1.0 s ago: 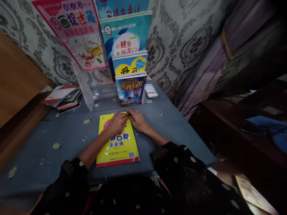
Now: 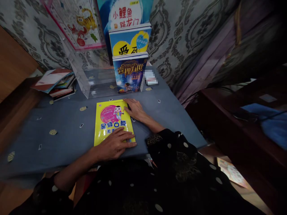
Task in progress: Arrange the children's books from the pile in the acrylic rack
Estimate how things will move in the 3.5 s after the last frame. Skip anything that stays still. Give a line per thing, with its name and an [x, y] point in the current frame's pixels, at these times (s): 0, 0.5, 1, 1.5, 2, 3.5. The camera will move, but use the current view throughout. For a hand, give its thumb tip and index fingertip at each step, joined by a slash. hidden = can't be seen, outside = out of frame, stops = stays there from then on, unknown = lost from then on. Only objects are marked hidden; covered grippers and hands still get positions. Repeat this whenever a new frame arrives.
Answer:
left hand: [126, 146]/[137, 146] [131, 147]/[135, 141] [130, 144]/[135, 141] [129, 149]/[136, 145] [116, 113]/[120, 110] [115, 109]/[120, 109]
right hand: [125, 107]/[122, 100] [125, 108]/[122, 103] [125, 108]/[122, 103] [124, 112]/[121, 107] [133, 139]/[123, 133] [115, 142]/[111, 130]

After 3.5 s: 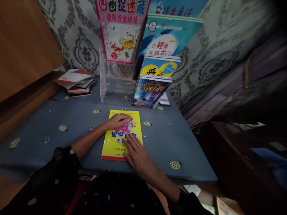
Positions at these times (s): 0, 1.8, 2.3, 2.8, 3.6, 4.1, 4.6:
yellow math workbook: [123, 134] hidden hidden [104, 93] outside [85, 5] [86, 3]

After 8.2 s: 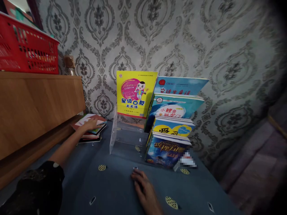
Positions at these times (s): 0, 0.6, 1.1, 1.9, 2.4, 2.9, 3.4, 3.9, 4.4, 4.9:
reddish-brown hidden-picture book: [89, 122] [88, 123] [78, 179] [109, 212] [124, 207] [120, 208] stops
left hand: [102, 126]/[101, 120] [87, 133]/[91, 127] [74, 209]/[84, 204] [97, 211]/[98, 189] [121, 196]/[119, 179] [124, 183]/[125, 170] [139, 186]/[146, 178] [142, 184]/[150, 178] [135, 181]/[142, 173] [121, 171]/[123, 169]
right hand: [135, 181]/[130, 177] [135, 181]/[130, 177] [133, 182]/[128, 179] [134, 208]/[129, 196] [149, 203]/[142, 188] [148, 204]/[141, 188] [149, 205]/[141, 188] [148, 203]/[141, 184] [146, 189]/[140, 174] [146, 188]/[142, 174]

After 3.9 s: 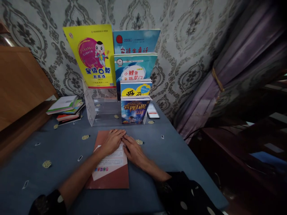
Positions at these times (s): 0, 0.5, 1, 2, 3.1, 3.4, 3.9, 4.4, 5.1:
left hand: [120, 138]/[127, 132] [114, 138]/[120, 131] [102, 134]/[105, 133] [103, 134]/[105, 134] [120, 139]/[124, 132] [121, 139]/[126, 133] [122, 139]/[126, 133] [122, 140]/[127, 135] [121, 142]/[127, 138]
right hand: [124, 146]/[119, 138] [123, 139]/[119, 132] [123, 139]/[120, 132] [124, 139]/[120, 133] [128, 135]/[125, 126] [128, 135]/[124, 126] [129, 135]/[124, 126] [129, 135]/[123, 127] [128, 135]/[122, 130]

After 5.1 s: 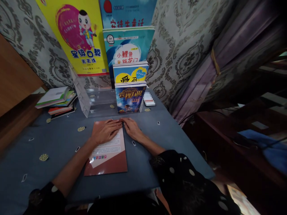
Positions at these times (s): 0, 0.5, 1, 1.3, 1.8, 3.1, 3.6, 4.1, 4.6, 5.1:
reddish-brown hidden-picture book: [107, 146] [107, 146] [107, 146] [108, 146] [107, 144] [109, 135] [108, 136] [108, 136] [107, 136] [109, 138]
left hand: [118, 130]/[124, 127] [118, 134]/[125, 130] [119, 139]/[126, 135] [120, 145]/[126, 143] [122, 174]/[129, 159] [123, 158]/[129, 147] [114, 160]/[129, 155] [92, 168]/[109, 158] [85, 170]/[99, 160] [88, 168]/[99, 159]
right hand: [125, 123]/[118, 119] [124, 124]/[119, 120] [123, 125]/[119, 120] [122, 125]/[118, 120] [122, 125]/[118, 120] [117, 132]/[116, 122] [116, 133]/[116, 121] [117, 133]/[117, 122] [95, 159]/[89, 152] [97, 127]/[93, 121]

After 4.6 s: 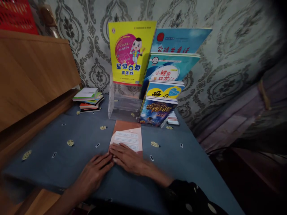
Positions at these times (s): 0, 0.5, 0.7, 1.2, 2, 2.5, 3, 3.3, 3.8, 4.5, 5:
reddish-brown hidden-picture book: [127, 141] [127, 144] [127, 144] [127, 142] [126, 151] [127, 181] [135, 164] [128, 159] [124, 159] stops
left hand: [102, 167]/[115, 162] [105, 167]/[116, 162] [104, 167]/[116, 162] [103, 167]/[116, 161] [104, 184]/[116, 176] [99, 206]/[114, 199] [105, 172]/[113, 160] [110, 120]/[110, 113] [113, 135]/[115, 134] [108, 134]/[112, 126] [109, 135]/[114, 129]
right hand: [114, 160]/[108, 151] [117, 130]/[115, 123] [117, 131]/[114, 124] [114, 168]/[110, 151] [132, 148]/[129, 137] [143, 196]/[134, 174] [154, 169]/[145, 158] [149, 152]/[147, 155] [142, 156]/[141, 151] [109, 143]/[107, 135] [117, 143]/[117, 132]

